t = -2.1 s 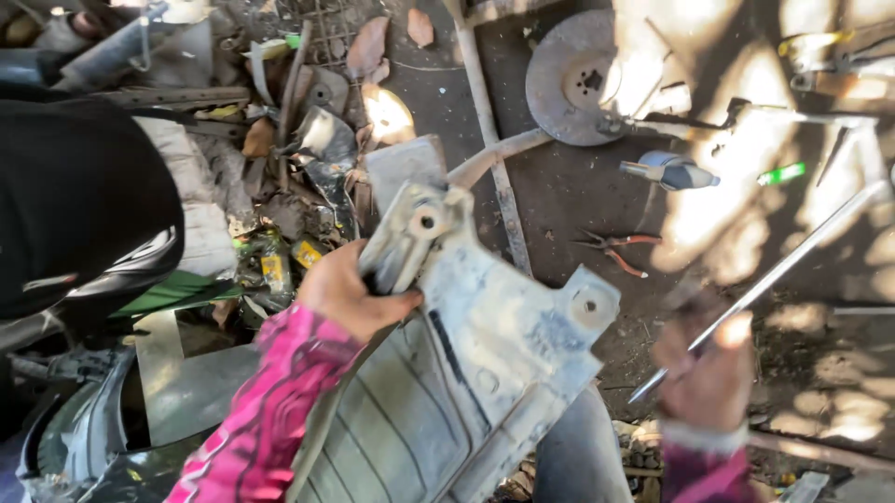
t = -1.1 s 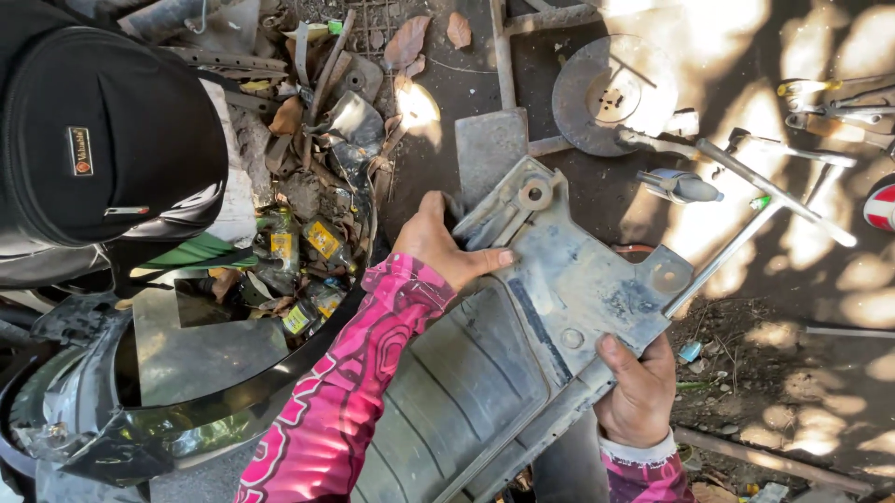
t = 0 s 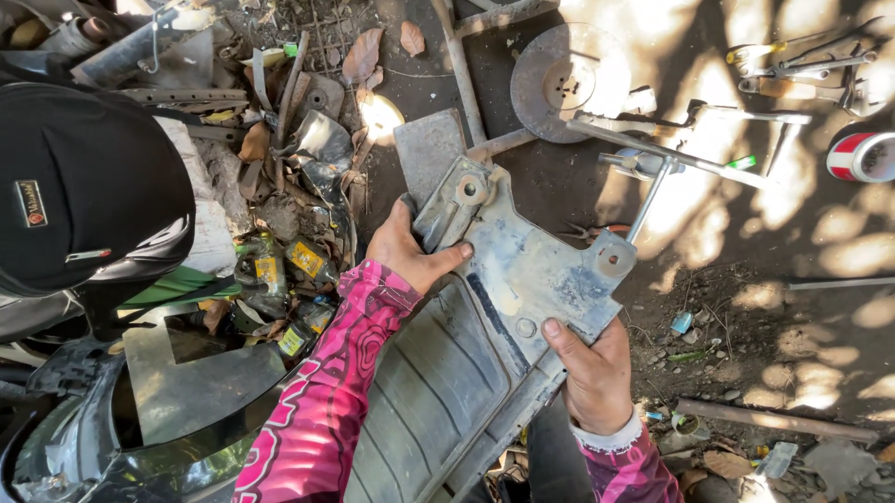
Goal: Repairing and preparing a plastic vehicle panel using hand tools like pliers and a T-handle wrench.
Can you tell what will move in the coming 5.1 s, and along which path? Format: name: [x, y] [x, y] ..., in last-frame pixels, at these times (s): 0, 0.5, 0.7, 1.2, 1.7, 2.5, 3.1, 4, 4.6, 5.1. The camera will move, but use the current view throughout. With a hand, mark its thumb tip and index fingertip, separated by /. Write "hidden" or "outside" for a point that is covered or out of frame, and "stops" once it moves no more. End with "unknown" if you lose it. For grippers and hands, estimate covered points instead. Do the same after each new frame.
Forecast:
long gray ribbed vehicle panel: [450, 352] [453, 357] [455, 357] [450, 359] [446, 364] [441, 357] [437, 359] [437, 385] stops
long silver T-handle wrench: [649, 203] [631, 196] [629, 197] [627, 197] [643, 197] [637, 197] [627, 184] [644, 229] [667, 221] [706, 248]
left hand: [468, 249]/[429, 207] [470, 256]/[431, 197] [453, 261]/[404, 227] [429, 313]/[411, 249] [440, 292]/[412, 245] [450, 286]/[421, 235] [441, 288]/[430, 237] [449, 301]/[442, 244] stops
right hand: [552, 323]/[560, 283] [554, 321]/[557, 280] [557, 319]/[562, 280] [557, 320]/[558, 279] [554, 316]/[558, 272] [558, 311]/[560, 273] [573, 322]/[564, 271] [715, 189]/[719, 183] [706, 191]/[707, 185] [708, 208]/[714, 197]

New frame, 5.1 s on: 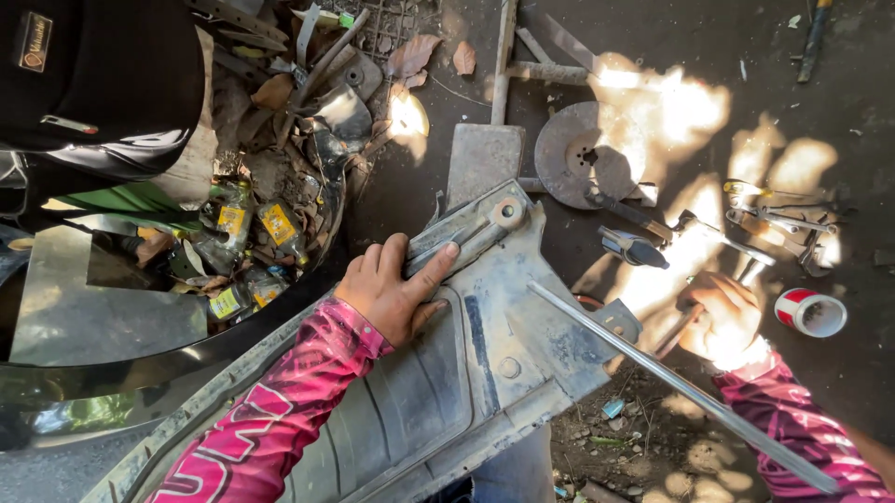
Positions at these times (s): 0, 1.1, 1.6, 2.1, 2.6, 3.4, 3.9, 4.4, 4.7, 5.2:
long gray ribbed vehicle panel: [399, 384] [395, 384] [389, 371] [385, 360] [392, 352] [395, 354] outside outside outside outside
long silver T-handle wrench: [671, 340] [642, 341] [687, 215] [704, 224] [700, 231] [688, 245] [804, 269] [248, 474] outside hidden
left hand: [438, 307]/[455, 248] [439, 306]/[455, 247] [433, 301]/[453, 248] [431, 292]/[458, 243] [435, 289]/[461, 243] [433, 292]/[458, 241] [392, 415]/[438, 417] outside outside outside
right hand: [684, 305]/[693, 298] [682, 301]/[685, 300] [565, 351]/[580, 314] [563, 344]/[574, 308] [561, 344]/[564, 315] [558, 345]/[558, 326] [688, 433]/[661, 390] outside unknown

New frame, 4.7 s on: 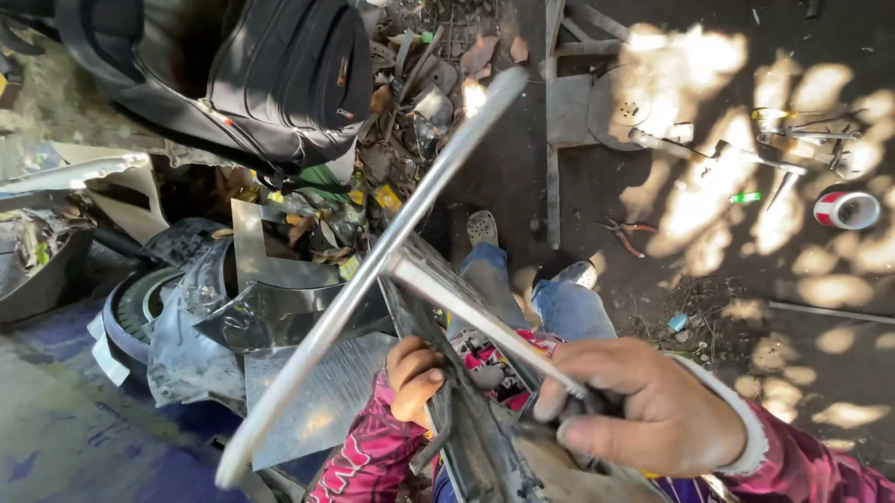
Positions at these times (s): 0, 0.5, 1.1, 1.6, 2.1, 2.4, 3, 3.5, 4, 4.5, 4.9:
long gray ribbed vehicle panel: [482, 412] [460, 400] [440, 350] [460, 289] [478, 292] [474, 280] [445, 293] [437, 305] [440, 311] stops
long silver T-handle wrench: [454, 305] [344, 490] [629, 174] [705, 126] [635, 187] [645, 171] [607, 153] [595, 166] [596, 164] [594, 165] [608, 170]
left hand: [461, 385]/[432, 378] [444, 376]/[413, 375] [425, 369]/[367, 333] [452, 216]/[460, 145] [509, 212]/[518, 160] [520, 197]/[528, 150] [512, 190]/[538, 153] [515, 199]/[534, 158] stops
right hand: [568, 432]/[546, 404] outside/[515, 494] [707, 395]/[646, 302] [614, 297]/[621, 248] [588, 234]/[592, 237] [602, 231]/[605, 241] [656, 220]/[643, 187] [661, 221]/[632, 190] [660, 219]/[631, 188] [660, 219]/[630, 190] [666, 228]/[641, 198]

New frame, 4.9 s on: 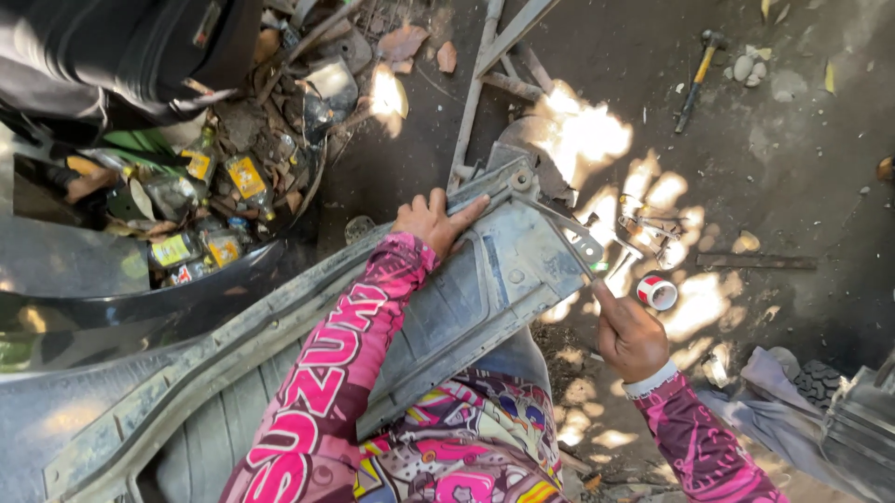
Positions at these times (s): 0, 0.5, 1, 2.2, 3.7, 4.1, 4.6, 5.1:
long gray ribbed vehicle panel: [340, 356] [391, 329] [358, 429] outside outside outside [511, 357] [493, 317]
long silver T-handle wrench: [565, 238] [667, 211] [853, 265] outside outside outside [809, 358] [709, 263]
left hand: [457, 241]/[485, 199] [453, 237]/[482, 186] [349, 340]/[300, 342] outside outside unknown
right hand: [605, 313]/[593, 280] [598, 296]/[590, 271] [549, 434]/[566, 370] outside outside outside [706, 344]/[668, 311] [647, 255]/[622, 239]

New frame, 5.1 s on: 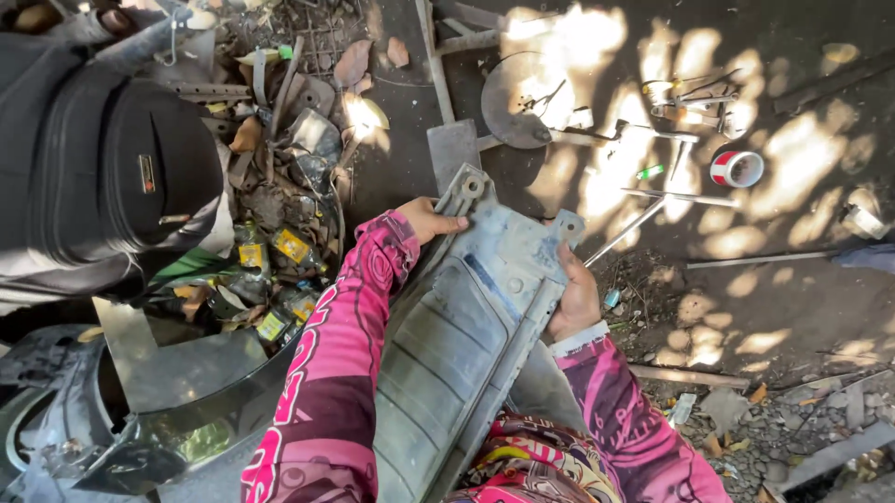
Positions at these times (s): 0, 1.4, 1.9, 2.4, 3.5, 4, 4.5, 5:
long gray ribbed vehicle panel: [447, 356] [416, 348] [417, 349] [411, 348] [381, 360] [356, 362] [344, 360] [327, 375]
long silver T-handle wrench: [632, 225] [595, 174] [590, 180] [590, 179] [583, 175] [576, 181] [606, 188] [529, 227]
left hand: [467, 224]/[457, 227] [466, 213]/[424, 166] [460, 222]/[426, 169] [458, 210]/[425, 175] [481, 260]/[431, 186] [515, 241]/[433, 185] [512, 240]/[433, 184] [505, 241]/[430, 184]
right hand: [565, 244]/[544, 231] [548, 229]/[532, 225] [546, 229]/[530, 223] [542, 229]/[527, 226] [537, 224]/[524, 223] [538, 226]/[529, 229] [597, 238]/[583, 245] [582, 283]/[567, 249]

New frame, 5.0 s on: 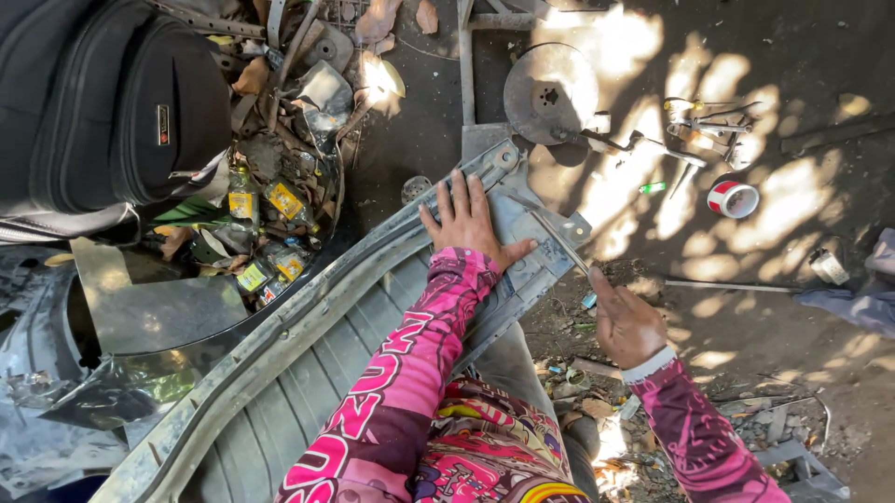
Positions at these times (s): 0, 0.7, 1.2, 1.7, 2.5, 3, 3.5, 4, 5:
long gray ribbed vehicle panel: [336, 356] [331, 357] [337, 356] [339, 356] [340, 344] [325, 343] [294, 346] [296, 345] [281, 341]
long silver T-handle wrench: [559, 238] [559, 235] [562, 246] [545, 228] [552, 235] [616, 216] [634, 210] [596, 216] [582, 247]
left hand: [535, 249]/[467, 176] [533, 249]/[466, 176] [533, 246]/[466, 173] [532, 248]/[467, 174] [519, 221]/[482, 174] [487, 207]/[488, 174] [531, 228]/[488, 180] [540, 248]/[488, 180] [536, 248]/[498, 183]
right hand: [601, 303]/[596, 269] [590, 295]/[588, 264] [582, 296]/[584, 270] [579, 294]/[578, 263] [579, 301]/[584, 272] [563, 290]/[579, 274] [553, 275]/[570, 268] [593, 295]/[588, 274] [609, 301]/[610, 275]

